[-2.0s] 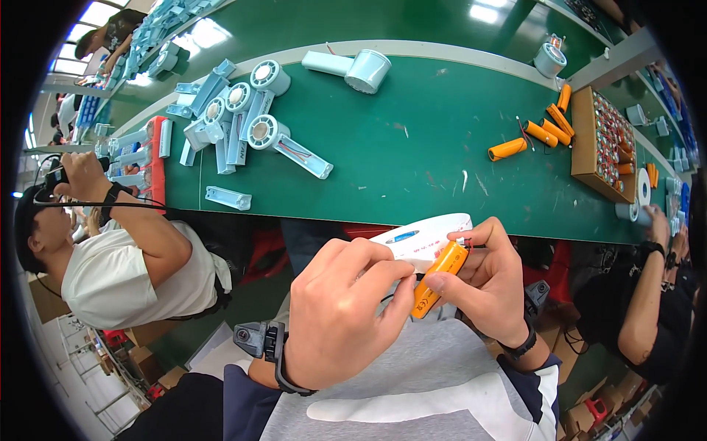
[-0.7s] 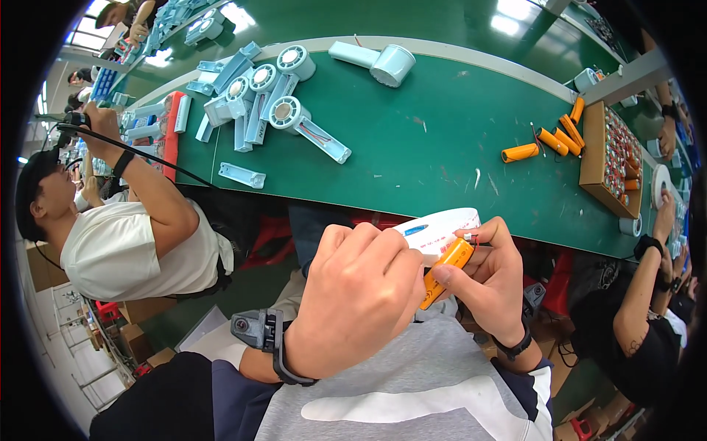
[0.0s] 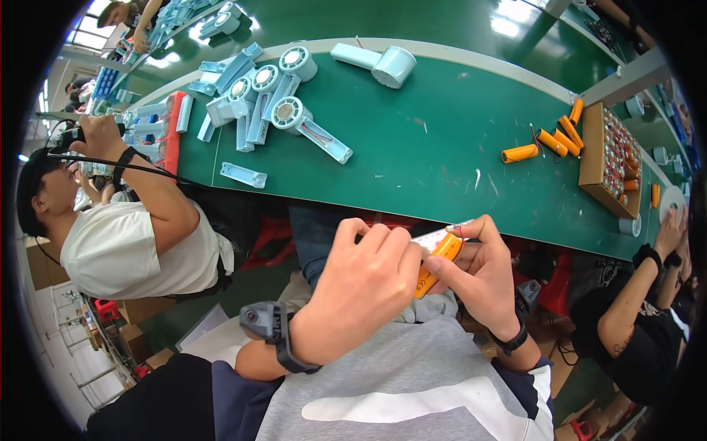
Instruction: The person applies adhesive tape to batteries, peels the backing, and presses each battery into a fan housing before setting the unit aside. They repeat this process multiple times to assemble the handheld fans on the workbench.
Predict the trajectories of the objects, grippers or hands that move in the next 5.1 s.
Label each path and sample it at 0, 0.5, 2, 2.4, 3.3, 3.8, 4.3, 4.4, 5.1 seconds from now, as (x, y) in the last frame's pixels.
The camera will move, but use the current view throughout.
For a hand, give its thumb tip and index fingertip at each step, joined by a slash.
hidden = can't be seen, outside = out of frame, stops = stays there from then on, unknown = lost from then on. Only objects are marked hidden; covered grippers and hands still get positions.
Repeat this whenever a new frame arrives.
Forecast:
white adhesive tape roll: (433, 239) (433, 239) (426, 149) (424, 148) (420, 129) (383, 128) (370, 136) (371, 134) (388, 125)
orange battery: (437, 265) (463, 273) (446, 199) (438, 203) (435, 181) (395, 167) (384, 170) (386, 168) (444, 127)
left hand: (399, 264)/(403, 254) (410, 269)/(420, 256) (411, 193)/(406, 183) (405, 198)/(405, 187) (401, 191)/(379, 182) (350, 188)/(366, 170) (339, 185)/(357, 163) (339, 181)/(354, 160) (328, 261)/(318, 252)
right hand: (432, 261)/(454, 236) (461, 260)/(484, 226) (440, 186)/(463, 170) (433, 188)/(459, 174) (431, 163)/(450, 151) (387, 154)/(408, 140) (375, 160)/(398, 138) (378, 157)/(401, 137) (437, 109)/(450, 101)

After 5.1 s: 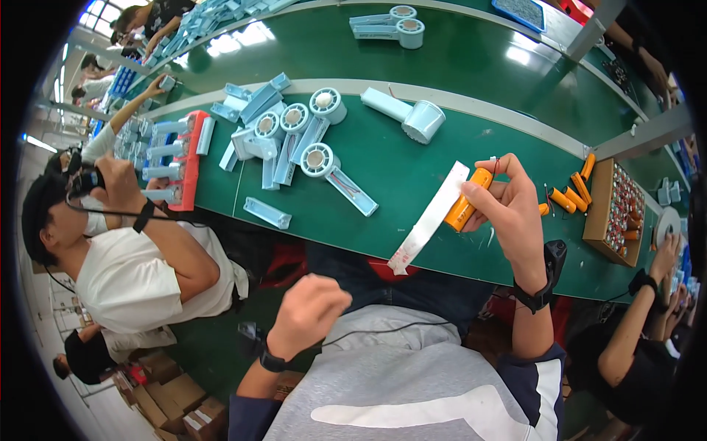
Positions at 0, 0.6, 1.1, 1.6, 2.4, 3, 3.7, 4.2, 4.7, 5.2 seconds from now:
white adhesive tape roll: (430, 218) (415, 232) (436, 229) (455, 242) (511, 266) (499, 223) stops
orange battery: (468, 198) (464, 204) (494, 197) (535, 243) (628, 228) (502, 246) (449, 245) (443, 257) (500, 208) (508, 187)
light blue fan housing: (409, 116) (409, 116) (409, 116) (409, 116) (409, 116) (380, 106) (440, 142) (416, 162) (464, 175) (446, 157)
left hand: (352, 308)/(344, 301) (391, 287)/(375, 293) (367, 295)/(360, 284) (450, 213)/(481, 189) (501, 226)/(506, 183) (431, 142)/(426, 109) (441, 178)/(430, 154) (424, 158)/(424, 144) (440, 174)/(443, 172) (428, 158)/(430, 152)
right hand: (464, 183)/(476, 171) (462, 189)/(476, 177) (493, 184)/(494, 163) (530, 229)/(528, 212) (643, 226)/(642, 216) (512, 237)/(515, 228) (453, 235)/(459, 226) (457, 245)/(458, 237) (513, 203)/(510, 187) (526, 188)/(525, 174)

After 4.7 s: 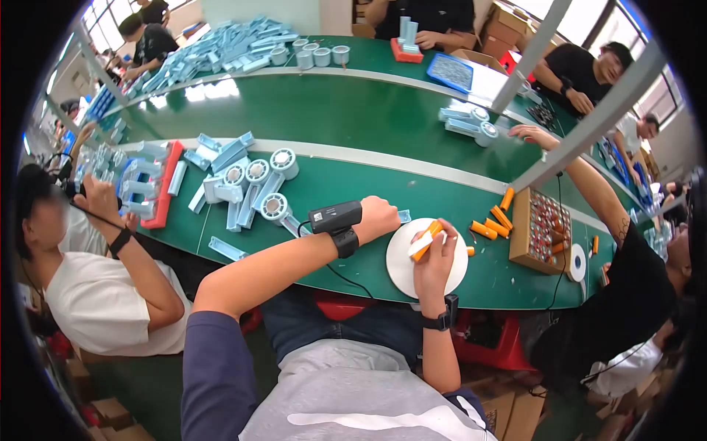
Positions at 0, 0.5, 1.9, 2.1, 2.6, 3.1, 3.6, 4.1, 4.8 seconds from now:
orange battery: (426, 240) (432, 223) (512, 249) (420, 206) hidden hidden hidden (400, 215) (361, 149)
light blue fan housing: (395, 218) (375, 200) (396, 204) (388, 206) (385, 206) (387, 202) (380, 213) (399, 222) (349, 173)
left hand: (377, 220)/(379, 219) (365, 206)/(366, 201) (391, 204)/(394, 200) (379, 203)/(382, 198) (388, 201)/(386, 198) (385, 202)/(383, 201) (374, 222)/(380, 205) (393, 228)/(387, 223) (356, 154)/(345, 158)
right hand: (437, 234)/(434, 222) (449, 222)/(448, 212) (518, 251)/(526, 236) (428, 214)/(431, 198) (411, 218)/(402, 208) (405, 225)/(398, 220) (392, 218)/(385, 217) (402, 225)/(403, 217) (479, 249)/(480, 239)

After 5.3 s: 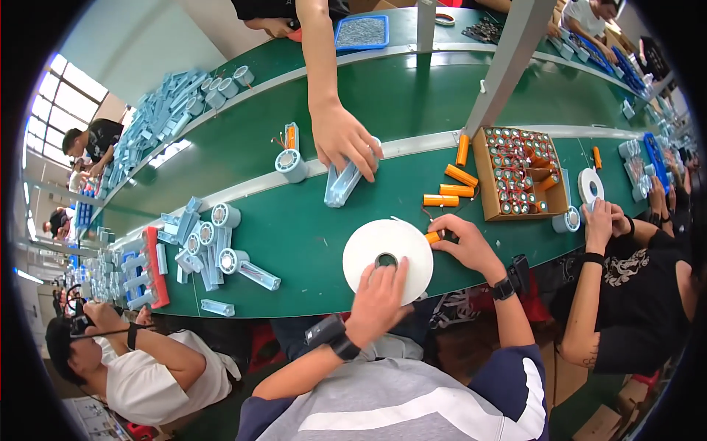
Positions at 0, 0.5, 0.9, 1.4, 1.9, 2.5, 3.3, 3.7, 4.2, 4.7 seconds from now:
white adhesive tape roll: (387, 261) (322, 273) (321, 283) (413, 255) (420, 255) stops
orange battery: (434, 237) (378, 252) (307, 269) (458, 149) (467, 217) (357, 238) hidden hidden (352, 252) (331, 211)
light blue fan housing: (351, 179) (351, 179) (351, 179) (351, 179) (388, 189) (333, 256) (313, 260) (316, 264) (327, 260) (316, 225)
left hand: (408, 308)/(399, 262) (337, 305)/(320, 273) (319, 309)/(327, 293) (407, 286)/(422, 260) (372, 196)/(381, 182) (344, 267)/(340, 261) (355, 262)/(344, 253) (356, 265)/(344, 247) (361, 262)/(351, 243) (341, 226)/(324, 211)
right hand: (434, 245)/(432, 231) (428, 232)/(430, 224) (336, 234)/(341, 227) (481, 119)/(478, 121) (490, 198)/(483, 190) (388, 225)/(385, 213) (372, 257)/(361, 252) (379, 249)/(370, 252) (379, 242)/(378, 231) (447, 206)/(443, 195)

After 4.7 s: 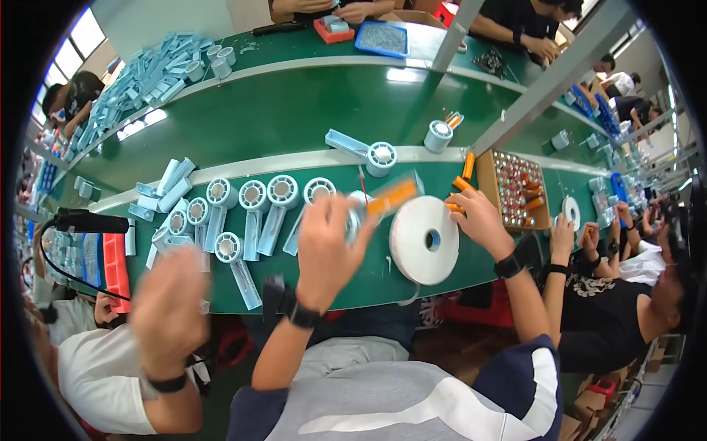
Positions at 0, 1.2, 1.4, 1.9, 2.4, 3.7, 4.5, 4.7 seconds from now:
white adhesive tape roll: (425, 240) (396, 244) (390, 256) (336, 267) (354, 273) (430, 262) stops
orange battery: (391, 197) (384, 122) stops
light blue fan housing: (373, 209) (366, 131) stops
orange battery: (454, 206) (467, 211) (460, 189) (445, 237) (427, 244) (474, 207) (411, 191) (415, 196)
light blue fan housing: (368, 153) (368, 153) (368, 153) (368, 153) (368, 153) (403, 185) (377, 190) (369, 189)
left hand: (365, 219)/(350, 201) (378, 301)/(391, 252) (382, 307)/(385, 256) (347, 322)/(330, 271) (353, 325)/(348, 281) (382, 202)/(381, 187) (384, 200)/(375, 197) (385, 198)/(377, 196)
right hand: (446, 211)/(443, 202) (473, 200)/(473, 177) (461, 178)/(455, 157) (451, 227)/(450, 211) (420, 236)/(416, 224) (481, 193)/(478, 183) (411, 199)/(415, 180) (414, 208)/(415, 191)

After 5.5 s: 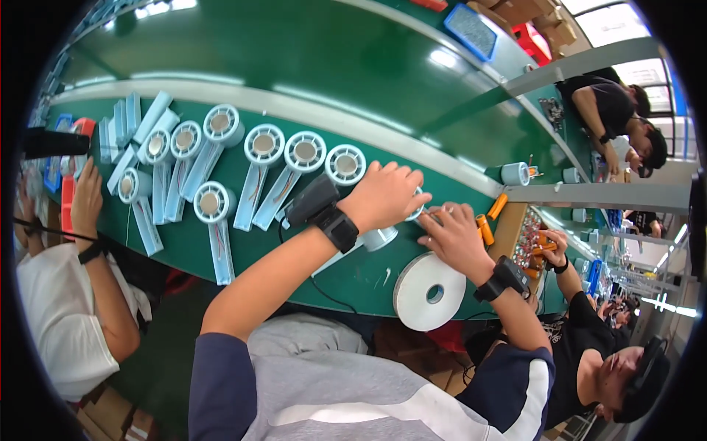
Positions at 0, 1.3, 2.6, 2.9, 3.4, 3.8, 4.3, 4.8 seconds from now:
white adhesive tape roll: (431, 292) (416, 269) (395, 268) (402, 286) (410, 280) (403, 287) (392, 297) (392, 297)
light blue fan housing: (418, 207) (530, 199) stops
orange battery: (485, 229) (484, 265) (448, 296) (460, 296) (460, 306) (557, 354) (357, 337) (409, 295)
light blue fan housing: (368, 241) (368, 241) (368, 241) (368, 241) (368, 241) (368, 241) (356, 237) (360, 293)
left hand: (420, 199)/(413, 189) (387, 309)/(423, 279) (375, 306)/(393, 282) (385, 321)/(394, 305) (369, 302)/(397, 283) (380, 320)/(396, 299) (316, 247)/(325, 247) (330, 286)/(340, 282)
right hand: (425, 238)/(419, 218) (487, 259)/(497, 250) (449, 295)/(451, 286) (472, 286)/(477, 274) (470, 306)/(475, 300) (566, 357)/(572, 342) (371, 330)/(371, 317) (419, 289)/(421, 278)

